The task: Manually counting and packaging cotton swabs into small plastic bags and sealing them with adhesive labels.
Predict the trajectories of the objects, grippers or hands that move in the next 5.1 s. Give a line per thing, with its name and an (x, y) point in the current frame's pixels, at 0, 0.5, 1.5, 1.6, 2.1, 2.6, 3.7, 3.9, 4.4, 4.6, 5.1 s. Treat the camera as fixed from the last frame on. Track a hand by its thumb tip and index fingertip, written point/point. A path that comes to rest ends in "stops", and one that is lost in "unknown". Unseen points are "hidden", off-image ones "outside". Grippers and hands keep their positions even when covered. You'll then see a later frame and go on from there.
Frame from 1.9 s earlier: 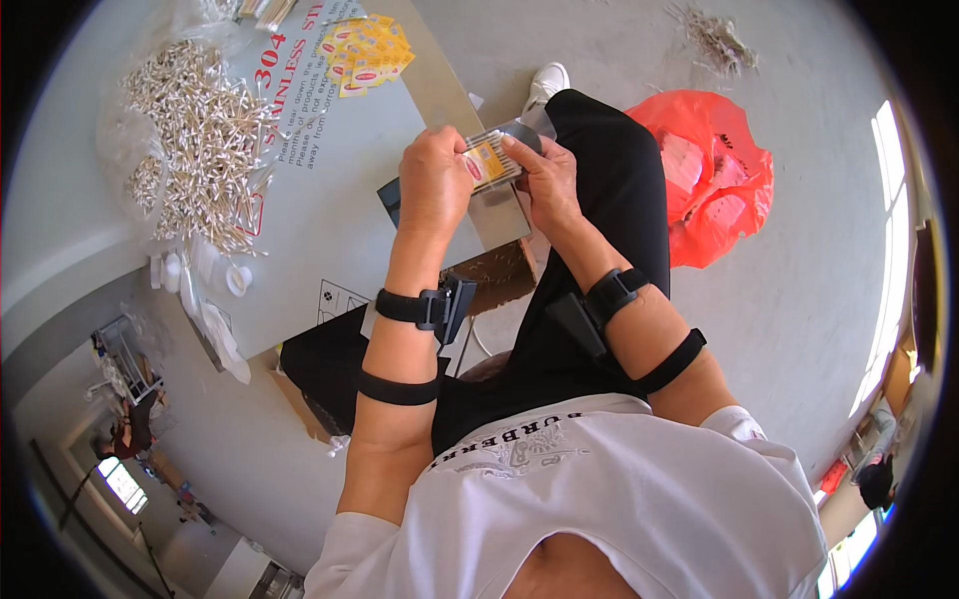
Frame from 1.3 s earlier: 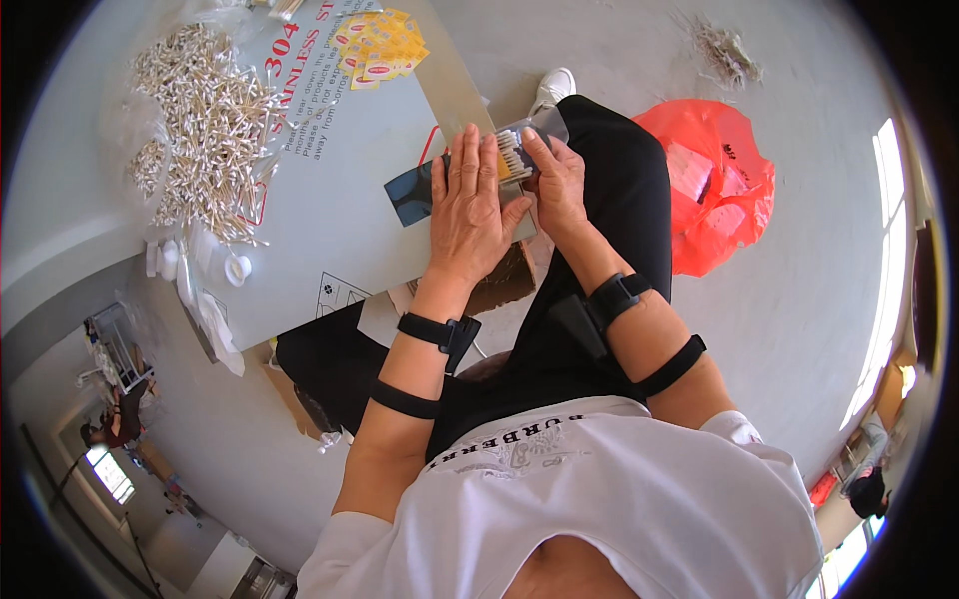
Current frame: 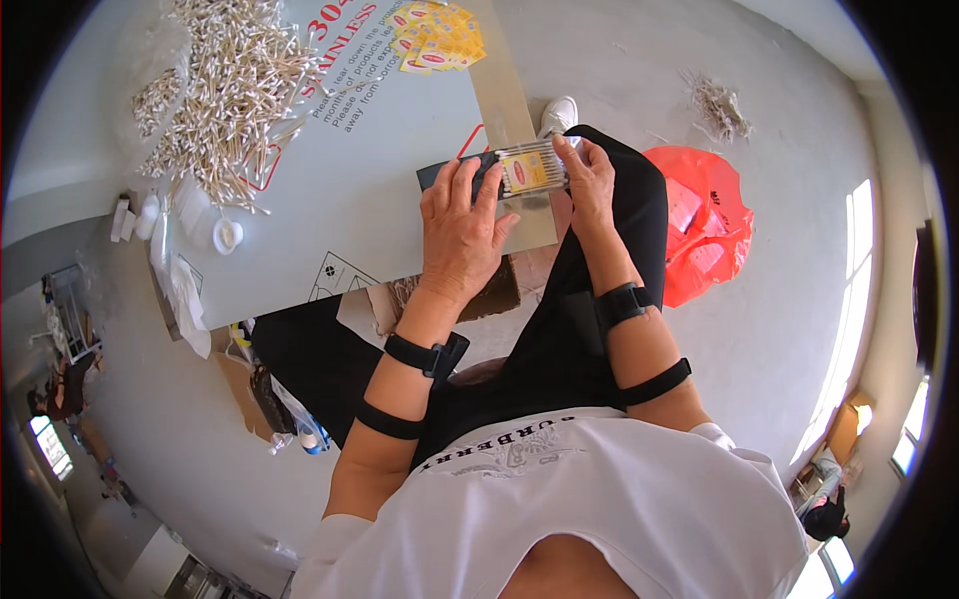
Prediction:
left hand: (503, 218)/(491, 170) (529, 226)/(510, 173) unknown
right hand: (557, 139)/(560, 149) (552, 151)/(551, 155) (560, 140)/(545, 156) (559, 142)/(544, 157) (587, 142)/(576, 151) (472, 189)/(468, 178) (412, 145)/(416, 138) (398, 153)/(410, 133) (409, 141)/(413, 133) (393, 145)/(397, 133) (389, 141)/(389, 131)

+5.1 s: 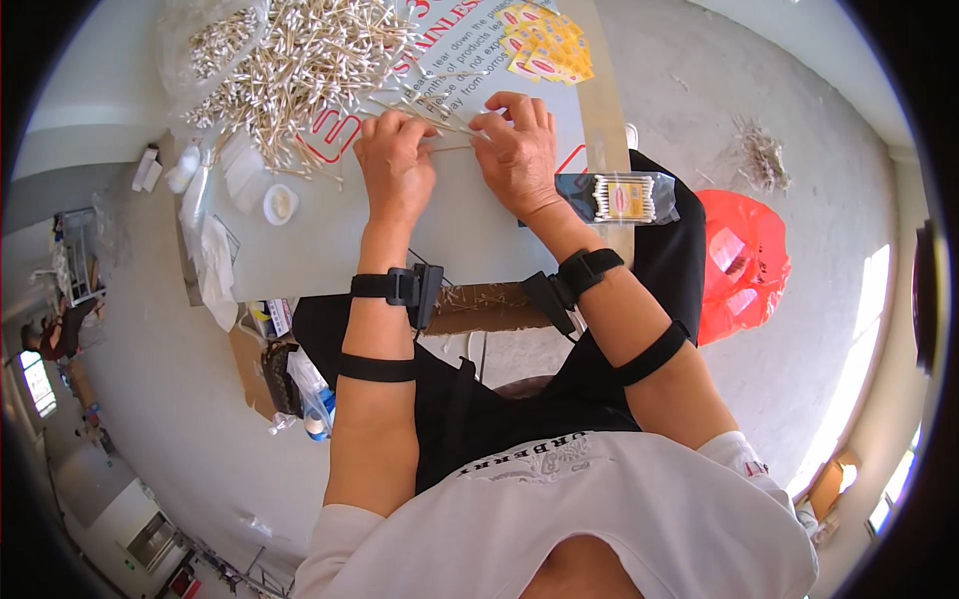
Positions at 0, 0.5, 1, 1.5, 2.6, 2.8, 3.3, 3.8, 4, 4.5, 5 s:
bunch of wooden cotton swabs: (447, 123) (435, 114) (395, 145) (399, 138) (450, 173) (453, 175) (442, 183) (484, 199) (488, 206) stops
left hand: (427, 147)/(431, 135) (410, 115)/(413, 106) (361, 153)/(360, 144) (394, 157)/(378, 140) (444, 190)/(438, 170) (445, 196)/(441, 181) (437, 205)/(418, 180) (479, 217)/(470, 183) (463, 208)/(435, 174) (475, 222)/(478, 190) (466, 223)/(467, 195)
right hand: (483, 137)/(487, 127) (469, 129)/(464, 118) (467, 163)/(465, 156) (506, 254)/(516, 242) (520, 135)/(527, 136) (518, 142)/(523, 142) (472, 182)/(459, 153) (512, 208)/(511, 183) (516, 209)/(515, 181) (514, 218)/(513, 195) (536, 194)/(535, 183)

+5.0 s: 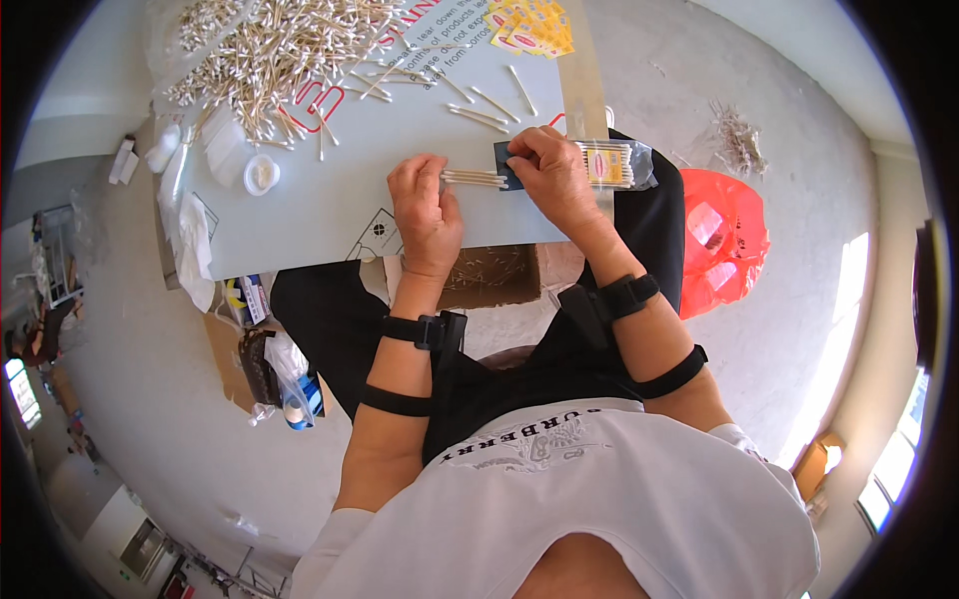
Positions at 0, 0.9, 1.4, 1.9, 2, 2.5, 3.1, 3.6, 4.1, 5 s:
bunch of wooden cotton swabs: (470, 178) (476, 188) (483, 196) (485, 194) (486, 194) (486, 188) (482, 182) (482, 175) (481, 168) (485, 154)
left hand: (445, 192)/(447, 163) (466, 188)/(463, 161) (498, 211)/(486, 172) (487, 205)/(486, 173) (486, 204)/(487, 173) (489, 201)/(478, 167) (491, 202)/(472, 163) (486, 196)/(466, 138) (486, 182)/(446, 133) (487, 171)/(465, 122)
right hand: (514, 163)/(514, 152) (488, 169)/(497, 165) (486, 116)/(488, 107) (469, 112)/(473, 103) (482, 120)/(490, 109) (470, 131)/(474, 126) (450, 114)/(457, 112) (403, 77)/(402, 62) (481, 126)/(474, 119) (502, 135)/(498, 117)

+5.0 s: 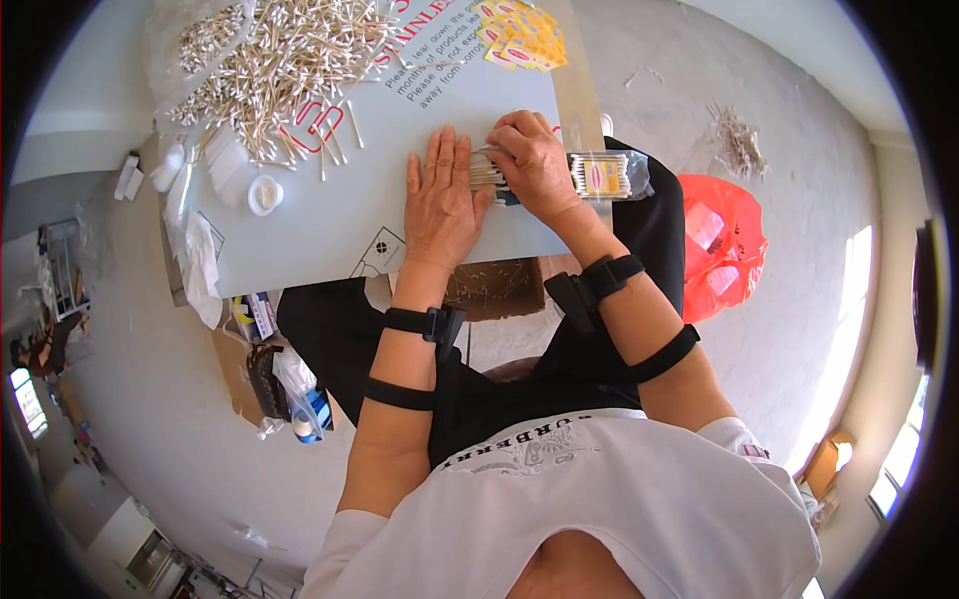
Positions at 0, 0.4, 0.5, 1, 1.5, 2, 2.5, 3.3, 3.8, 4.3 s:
left hand: (485, 186)/(462, 138) (486, 187)/(462, 137) (487, 187)/(464, 137) (492, 190)/(465, 140) (509, 188)/(462, 134) (507, 189)/(464, 136) (467, 167)/(433, 130) (500, 199)/(473, 142) (497, 210)/(467, 153) (502, 211)/(469, 153)
right hand: (499, 150)/(494, 133) (505, 155)/(502, 147) (507, 152)/(502, 145) (502, 155)/(502, 155) (505, 156)/(513, 154) (498, 155)/(501, 149) (525, 146)/(522, 128) (532, 140)/(524, 117) (521, 183)/(522, 178) (520, 167)/(521, 147)

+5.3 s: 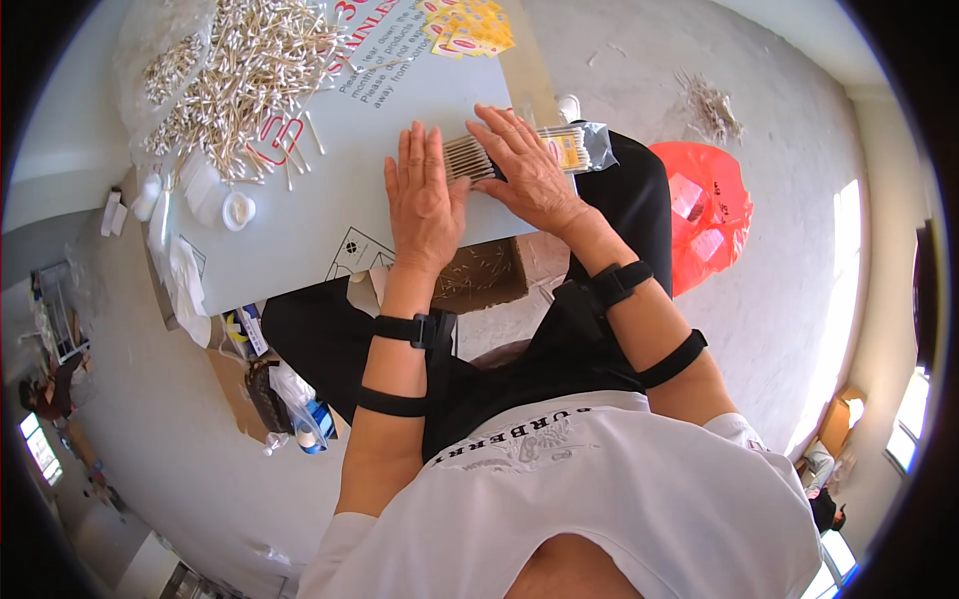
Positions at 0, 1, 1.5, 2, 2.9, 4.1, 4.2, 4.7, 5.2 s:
clear plastic swab bag with yellow label: (572, 147) hidden hidden hidden hidden (559, 149) (557, 149) (553, 148) (561, 145)
bunch of wooden cotton swabs: (465, 157) hidden hidden (515, 152) (509, 156) (536, 151) (535, 150) (525, 153) hidden
right hand: (481, 171)/(475, 124) (546, 154)/(548, 116) stops

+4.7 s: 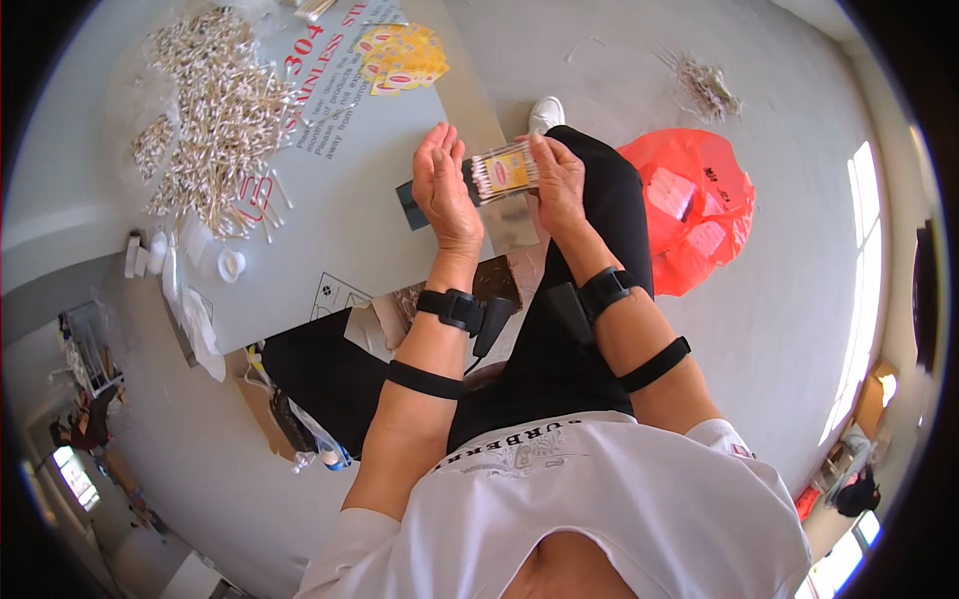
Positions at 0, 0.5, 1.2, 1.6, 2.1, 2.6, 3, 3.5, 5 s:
clear plastic swab bag with yellow label: (508, 169) (472, 178) stops
bunch of wooden cotton swabs: hidden (266, 190) (352, 193) (362, 192) (378, 206) (379, 208) (382, 206) (394, 209) hidden
left hand: (435, 148)/(440, 125) (290, 198)/(262, 188) (347, 220)/(330, 189) (370, 219)/(343, 201) (371, 228)/(356, 208) (383, 219)/(371, 204) (381, 217)/(372, 204) (385, 219)/(369, 197) (387, 224)/(372, 201)
right hand: (536, 135)/(521, 139) (504, 161)/(501, 132) (400, 174)/(371, 147) (391, 187)/(376, 168) (409, 201)/(395, 186) (352, 167)/(363, 149) (355, 153)/(365, 145) (378, 167)/(361, 160) (313, 119)/(316, 113)

